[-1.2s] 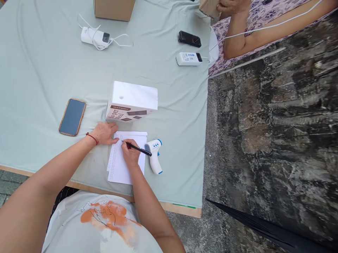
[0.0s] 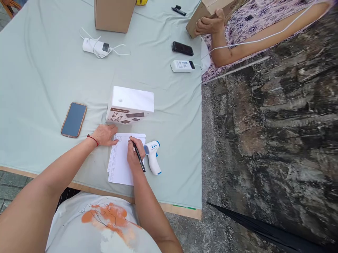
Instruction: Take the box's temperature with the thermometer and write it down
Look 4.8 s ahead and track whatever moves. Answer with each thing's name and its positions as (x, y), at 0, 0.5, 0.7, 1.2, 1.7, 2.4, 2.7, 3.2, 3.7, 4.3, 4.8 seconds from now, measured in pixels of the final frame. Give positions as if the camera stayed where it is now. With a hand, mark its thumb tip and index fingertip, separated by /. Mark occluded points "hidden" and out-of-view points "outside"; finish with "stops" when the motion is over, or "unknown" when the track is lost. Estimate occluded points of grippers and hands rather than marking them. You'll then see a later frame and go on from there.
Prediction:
black pen: (138, 155) (127, 157) (127, 157) (127, 157) (127, 157) (127, 157) (127, 157) (127, 157) (127, 157) (127, 156) (148, 150)
white and blue infrared thermometer: (153, 155) (153, 155) (152, 152) (141, 144) (129, 131) (130, 132) (132, 137) (151, 157) (152, 149) (153, 154) (153, 154)
left hand: (116, 140)/(113, 135) (109, 122)/(103, 110) (112, 125)/(104, 105) (110, 119)/(103, 106) (108, 117)/(105, 110) (110, 118)/(106, 110) (112, 119)/(105, 109) (113, 120)/(105, 107) (112, 120)/(103, 105) (117, 135)/(110, 131) (117, 140)/(116, 133)
right hand: (131, 143)/(128, 139) (140, 152)/(133, 142) (146, 153)/(154, 146) (138, 149)/(135, 148) (128, 133)/(125, 138) (127, 133)/(124, 137) (130, 140)/(127, 142) (147, 160)/(141, 159) (147, 152)/(152, 149) (127, 144)/(129, 141) (130, 145)/(128, 142)

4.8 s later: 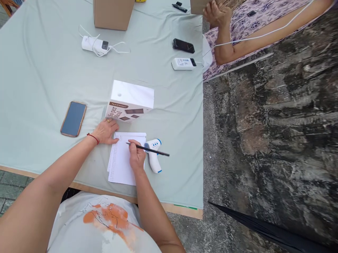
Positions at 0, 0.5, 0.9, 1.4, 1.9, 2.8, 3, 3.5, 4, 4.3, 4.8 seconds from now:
black pen: (148, 149) (137, 150) (135, 150) (135, 150) (135, 150) (137, 151) (136, 150) (136, 150) (137, 150) (138, 151) (134, 153)
left hand: (117, 140)/(116, 132) (117, 141)/(116, 132) (117, 141)/(116, 132) (118, 141)/(116, 132) (117, 141)/(116, 132) (118, 141)/(116, 132) (118, 141)/(116, 132) (118, 141)/(116, 132) (118, 141)/(116, 132) (118, 141)/(116, 132) (109, 123)/(107, 124)
right hand: (130, 145)/(128, 141) (123, 145)/(122, 145) (122, 144)/(122, 145) (122, 144)/(122, 145) (123, 144)/(122, 145) (125, 145)/(123, 146) stops

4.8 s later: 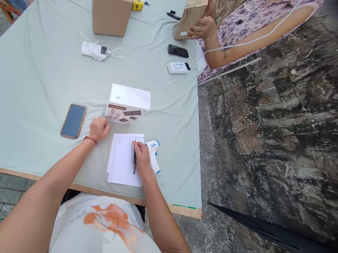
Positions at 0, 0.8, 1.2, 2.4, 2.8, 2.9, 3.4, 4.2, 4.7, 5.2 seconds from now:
black pen: (134, 154) (128, 158) (128, 158) (128, 158) (128, 158) (128, 158) (128, 158) (130, 157) (144, 151) (135, 153)
white and blue infrared thermometer: (153, 154) (150, 150) (138, 136) (132, 131) (145, 149) (150, 155) (146, 150) (150, 154) stops
left hand: (108, 125)/(106, 126) (112, 118)/(109, 111) (111, 117)/(109, 111) (114, 122)/(108, 111) (112, 118)/(108, 109) (111, 117)/(105, 106) (107, 121)/(103, 106) (112, 138)/(114, 134) (116, 146)/(117, 136) (116, 146)/(118, 137)

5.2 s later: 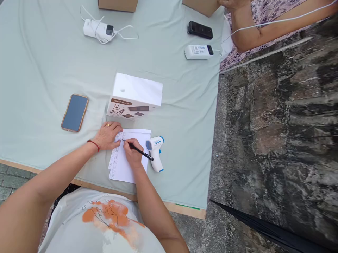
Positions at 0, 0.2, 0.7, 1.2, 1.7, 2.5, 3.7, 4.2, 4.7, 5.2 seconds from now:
black pen: (138, 150) (138, 150) (138, 150) (138, 149) (138, 150) (139, 149) (139, 153) (129, 155) (127, 153) (127, 153)
white and blue infrared thermometer: (155, 152) (155, 152) (155, 152) (155, 152) (155, 152) (155, 152) (155, 152) (155, 152) (153, 147) (139, 131)
white Super Meal box: (135, 96) (135, 96) (135, 96) (135, 96) (135, 96) (135, 96) (135, 96) (135, 96) (132, 99) (130, 102)
left hand: (118, 141)/(121, 132) (118, 141)/(121, 132) (118, 141)/(121, 132) (118, 141)/(121, 131) (118, 141)/(121, 132) (119, 141)/(121, 132) (118, 141)/(121, 131) (112, 131)/(111, 128) unknown
right hand: (126, 142)/(125, 144) (126, 141)/(125, 144) (125, 142)/(125, 144) (126, 142)/(126, 144) (126, 142)/(126, 144) (127, 142)/(127, 144) (132, 140)/(131, 139) (139, 147)/(130, 139) (147, 153)/(156, 146) (137, 135)/(132, 134)

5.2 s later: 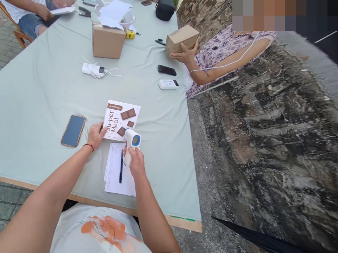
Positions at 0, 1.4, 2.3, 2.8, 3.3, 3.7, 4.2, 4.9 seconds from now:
white and blue infrared thermometer: (130, 144) (127, 136) (127, 137) (127, 138) (127, 138) (134, 148) (141, 156) (149, 165)
white Super Meal box: (121, 121) (121, 115) (121, 115) (120, 116) (121, 115) (118, 114) (118, 110) (126, 118)
left hand: (107, 127)/(107, 124) (107, 127)/(105, 123) (107, 127)/(105, 123) (108, 130)/(105, 122) (109, 131)/(103, 119) (108, 128)/(99, 116) (106, 125)/(101, 115) (114, 141)/(104, 141)
right hand: (129, 147)/(125, 147) (122, 137)/(120, 143) (123, 138)/(122, 146) (123, 139)/(122, 147) (123, 139)/(122, 147) (130, 149)/(128, 157) (137, 159)/(135, 161) (122, 158)/(125, 153)

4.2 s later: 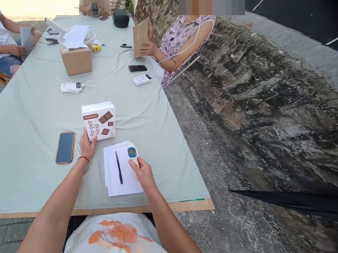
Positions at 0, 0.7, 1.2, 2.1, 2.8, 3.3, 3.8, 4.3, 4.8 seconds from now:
black pen: (119, 167) (119, 169) (125, 170) (124, 164) stops
white and blue infrared thermometer: (133, 156) (144, 162) stops
white Super Meal box: (99, 121) (109, 126) stops
left hand: (96, 136)/(89, 129) (108, 149)/(99, 151) (111, 158)/(107, 153) stops
right hand: (129, 160)/(130, 162) (119, 163)/(121, 157) (122, 163)/(123, 159) (116, 162)/(116, 163) stops

